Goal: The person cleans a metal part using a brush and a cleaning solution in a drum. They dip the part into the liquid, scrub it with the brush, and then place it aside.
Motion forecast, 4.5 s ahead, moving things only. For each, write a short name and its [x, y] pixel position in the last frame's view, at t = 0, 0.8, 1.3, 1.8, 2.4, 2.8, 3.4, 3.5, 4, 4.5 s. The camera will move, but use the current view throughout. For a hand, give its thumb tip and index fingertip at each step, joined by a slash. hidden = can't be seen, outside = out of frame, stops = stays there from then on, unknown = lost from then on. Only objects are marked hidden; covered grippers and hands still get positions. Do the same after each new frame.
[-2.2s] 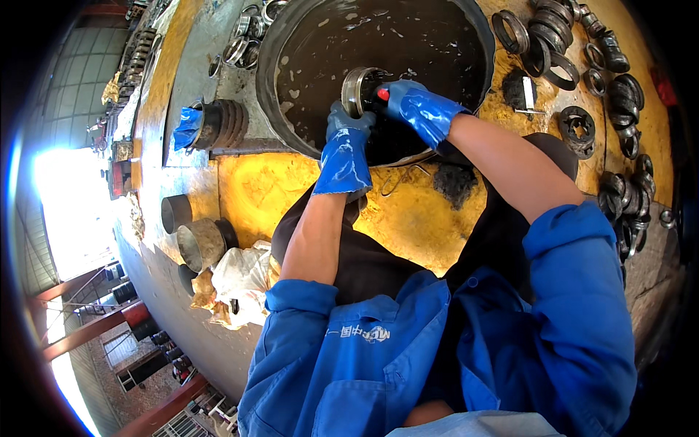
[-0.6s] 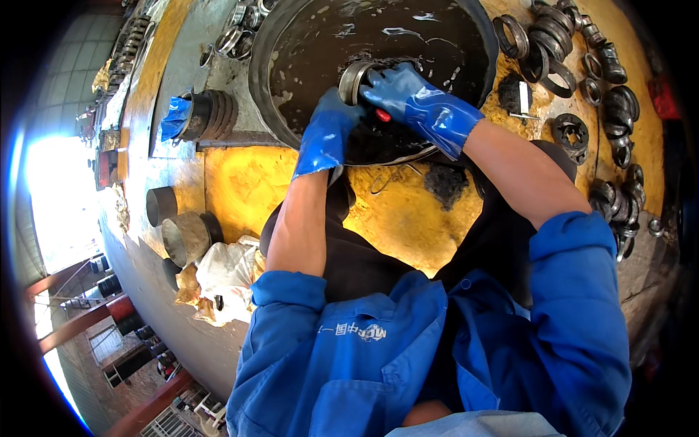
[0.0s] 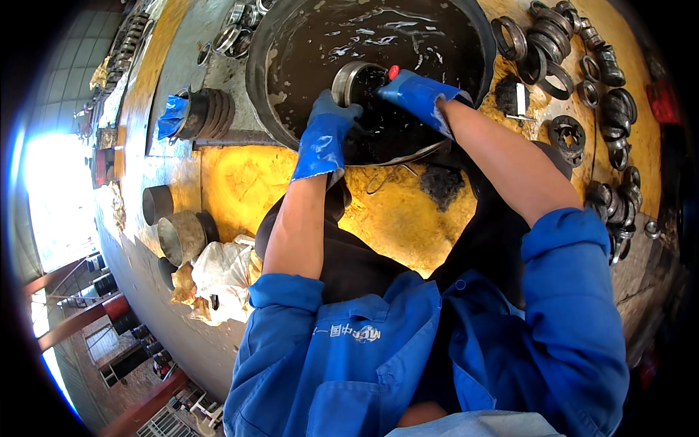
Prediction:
shiny steel bearing ring: [356, 86] [357, 86] [359, 84] [344, 58] [336, 53] [347, 56] [333, 52] [337, 55] [342, 63] [351, 58]
paintbrush with red-tipped black handle: [382, 81] [389, 79] [394, 82] [441, 31] [423, 10] [425, 15] [394, 64] [400, 53] [417, 28] [390, 64]
left hand: [356, 107]/[334, 95] [360, 103]/[327, 91] [351, 91]/[330, 86] [334, 54]/[323, 47] [312, 54]/[301, 49] [329, 73]/[327, 74] [327, 73]/[329, 72] [329, 73]/[332, 71] [329, 87]/[335, 78] [335, 88]/[347, 80]
right hand: [378, 93]/[386, 91] [388, 85]/[393, 78] [387, 88]/[393, 84] [440, 17]/[437, 20] [432, 3]/[424, 5] [427, 1]/[418, 3] [388, 62]/[383, 61] [395, 47]/[392, 45] [421, 18]/[412, 13] [377, 64]/[374, 57]

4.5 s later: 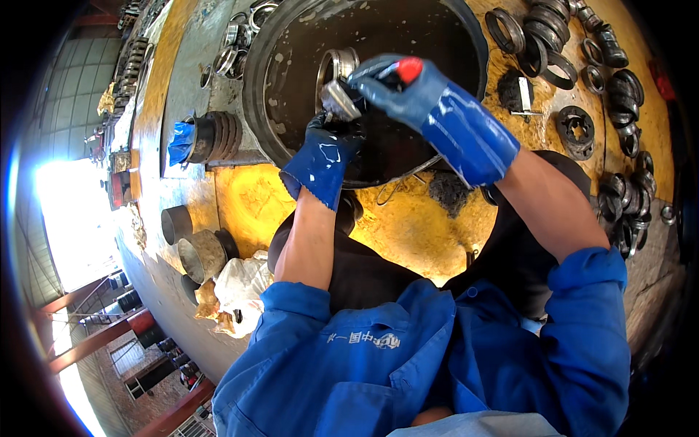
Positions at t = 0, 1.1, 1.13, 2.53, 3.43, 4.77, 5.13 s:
shiny steel bearing ring: [339, 76] [341, 94] [346, 90] [333, 92] [350, 96] [358, 100] [357, 99]
paintbrush with red-tipped black handle: [369, 86] [388, 34] [396, 22] [414, 37] [375, 83] [377, 84] [378, 89]
left hand: [327, 109]/[338, 99] [334, 111]/[343, 104] [331, 111]/[338, 104] [314, 110]/[313, 106] [358, 115]/[340, 104] [363, 122]/[342, 107] [365, 126]/[342, 112]
right hand: [356, 89]/[353, 81] [382, 38]/[383, 27] [384, 30]/[386, 19] [412, 26]/[407, 26] [366, 84]/[361, 75] [362, 86]/[356, 80] [363, 94]/[359, 88]

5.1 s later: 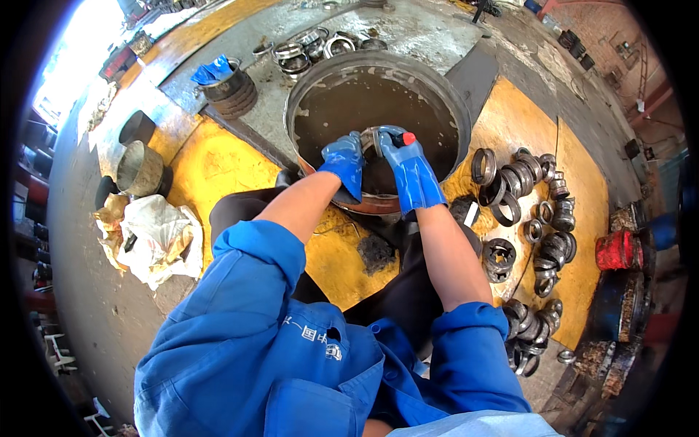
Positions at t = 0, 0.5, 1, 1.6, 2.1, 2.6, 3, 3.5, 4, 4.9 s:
shiny steel bearing ring: [369, 140] [366, 143] [375, 144] [384, 150] [374, 160] [369, 145] [362, 145] [369, 149] [359, 146] [356, 147]
paintbrush with red-tipped black handle: [391, 140] [386, 135] [396, 143] [417, 140] [403, 147] [400, 132] [391, 128] [405, 129] [385, 126] [372, 125]
left hand: [361, 159]/[354, 141] [364, 166]/[356, 143] [371, 162]/[361, 141] [377, 172]/[370, 146] [363, 185]/[358, 166] [380, 143]/[379, 148] [372, 135]/[371, 138] [372, 148]/[370, 157] [367, 137]/[367, 150] [364, 150]/[364, 154]
right hand: [381, 136]/[380, 132] [379, 133]/[380, 130] [385, 141]/[383, 132] [410, 132]/[407, 135] [395, 142]/[390, 149] [392, 131]/[390, 126] [382, 126]/[381, 123] [393, 129]/[393, 127] [378, 125]/[378, 121] [370, 122]/[371, 117]

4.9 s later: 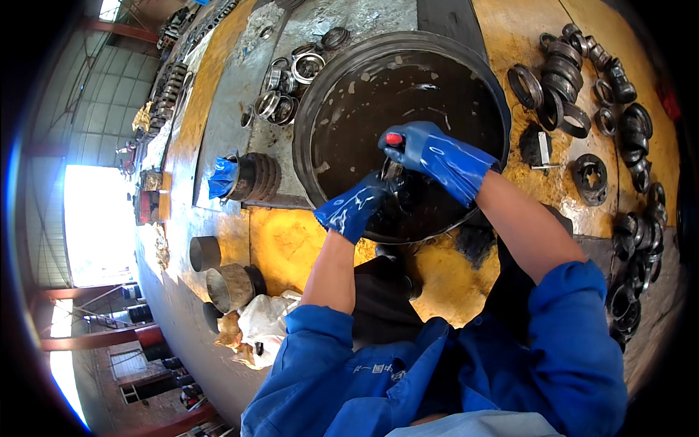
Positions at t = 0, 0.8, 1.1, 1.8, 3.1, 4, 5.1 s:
shiny steel bearing ring: [393, 180] [392, 175] [391, 174] [389, 187] hidden [389, 175] [409, 165]
paintbrush with red-tipped black handle: [392, 151] [387, 177] [400, 140] [386, 169] [388, 179] [388, 155] [425, 134]
left hand: [402, 180]/[406, 179] [402, 185]/[399, 172] [398, 193]/[388, 179] [394, 184]/[375, 172] [408, 174]/[396, 161] [404, 185]/[387, 169] [415, 183]/[397, 166]
right hand: [388, 152]/[385, 143] [391, 176]/[381, 170] [397, 144]/[395, 137] [385, 165]/[377, 161] [390, 175]/[383, 168] [387, 163]/[380, 150] [414, 143]/[415, 136]

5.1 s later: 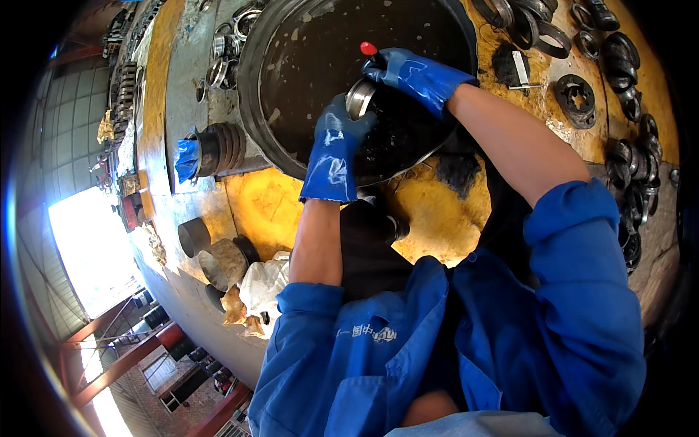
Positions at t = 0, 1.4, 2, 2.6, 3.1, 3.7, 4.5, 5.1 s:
shiny steel bearing ring: [363, 99] [349, 104] [346, 107] [345, 94] [346, 103] [323, 124] [351, 107] [344, 112]
paintbrush with red-tipped black handle: [375, 63] [355, 60] [357, 55] [332, 135] [384, 59] [337, 124] [367, 166] [375, 106]
left hand: [372, 118]/[350, 104] [360, 128]/[351, 117] [354, 133]/[339, 123] [352, 127]/[343, 112] [351, 118]/[336, 114] [302, 115]/[313, 102] [331, 102]/[328, 98] [326, 109]/[320, 106]
right hand: [364, 76]/[365, 68] [347, 69]/[341, 61] [346, 65]/[336, 63] [342, 134]/[311, 137] [376, 73]/[372, 70] [347, 114]/[322, 113] [375, 165]/[357, 164] [385, 115]/[378, 106]

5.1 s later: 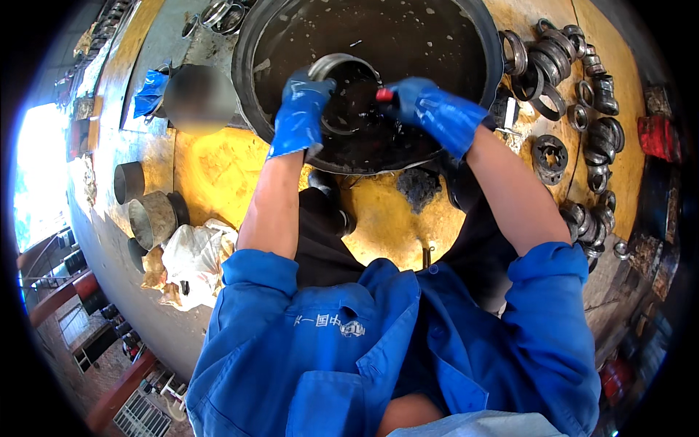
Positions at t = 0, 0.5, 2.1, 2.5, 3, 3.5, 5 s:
shiny steel bearing ring: [345, 93] [346, 67] [352, 70] [348, 69] [334, 54] [332, 56] [363, 61]
paintbrush with red-tipped black handle: [379, 98] [410, 44] [420, 18] [408, 43] [363, 105] [409, 59] [450, 21]
left hand: [330, 82]/[323, 77] [342, 109]/[328, 93] [340, 96]/[346, 89] [354, 112]/[356, 100] [343, 86]/[352, 77] [318, 82]/[326, 75] [343, 68]/[335, 57]
right hand: [386, 111]/[381, 100] [394, 49]/[390, 36] [406, 20]/[411, 21] [391, 39]/[393, 42] [360, 105]/[350, 90] [389, 66]/[379, 47] [428, 19]/[430, 8]

